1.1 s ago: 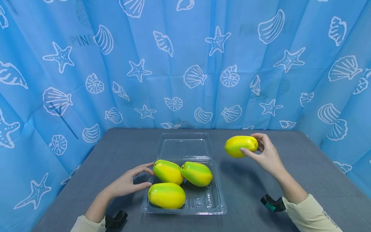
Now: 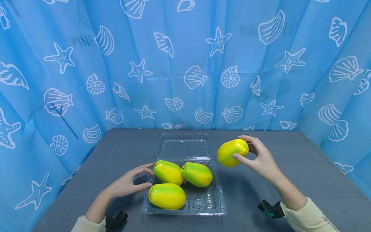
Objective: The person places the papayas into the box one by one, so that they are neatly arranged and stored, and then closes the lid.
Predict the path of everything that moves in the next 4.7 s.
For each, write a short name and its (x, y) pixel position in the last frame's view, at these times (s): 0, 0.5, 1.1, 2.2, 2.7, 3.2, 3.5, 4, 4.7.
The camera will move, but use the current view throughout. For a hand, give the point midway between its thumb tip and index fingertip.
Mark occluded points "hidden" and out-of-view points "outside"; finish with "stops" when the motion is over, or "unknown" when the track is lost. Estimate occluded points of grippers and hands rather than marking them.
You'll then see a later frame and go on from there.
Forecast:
yellow-green papaya: (232, 153) (228, 157) (222, 163) (212, 174) (209, 179) (206, 185) (204, 188) (203, 191) (201, 194)
right hand: (240, 146) (236, 149) (230, 154) (217, 165) (212, 171) (206, 177) (204, 180) (201, 185) (197, 190)

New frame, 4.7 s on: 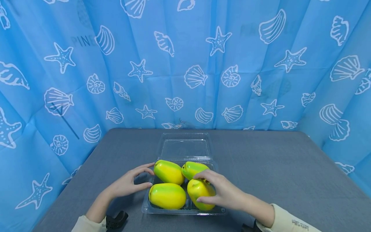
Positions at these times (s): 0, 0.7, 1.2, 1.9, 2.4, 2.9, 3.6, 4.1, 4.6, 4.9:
right hand: (198, 189) (195, 190) (193, 191) (193, 190) (196, 183) (214, 158) (218, 152) (215, 151) stops

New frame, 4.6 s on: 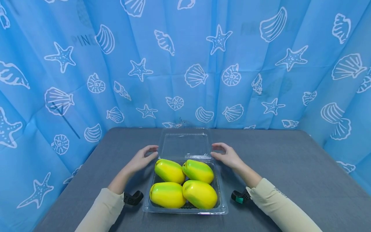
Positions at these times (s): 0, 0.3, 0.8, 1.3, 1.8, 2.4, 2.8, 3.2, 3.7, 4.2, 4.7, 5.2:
left hand: (161, 150) (161, 149) (161, 146) (159, 143) (158, 143) (158, 143) (158, 143) (158, 142) (157, 140) (156, 139) (155, 142) (152, 143)
right hand: (215, 150) (217, 148) (216, 148) (218, 146) (219, 143) (220, 143) (221, 143) (221, 143) (222, 141) (224, 139) (226, 140) (227, 141)

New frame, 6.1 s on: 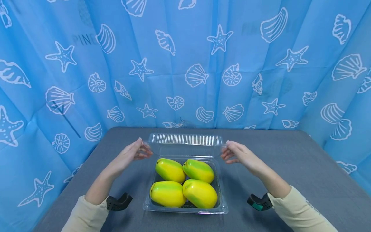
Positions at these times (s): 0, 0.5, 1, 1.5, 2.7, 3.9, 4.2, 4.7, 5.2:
left hand: (150, 145) (150, 147) (149, 154) (149, 161) (149, 178) (150, 187) (151, 188) stops
right hand: (227, 147) (227, 151) (229, 157) (230, 166) (230, 190) (231, 203) (229, 208) stops

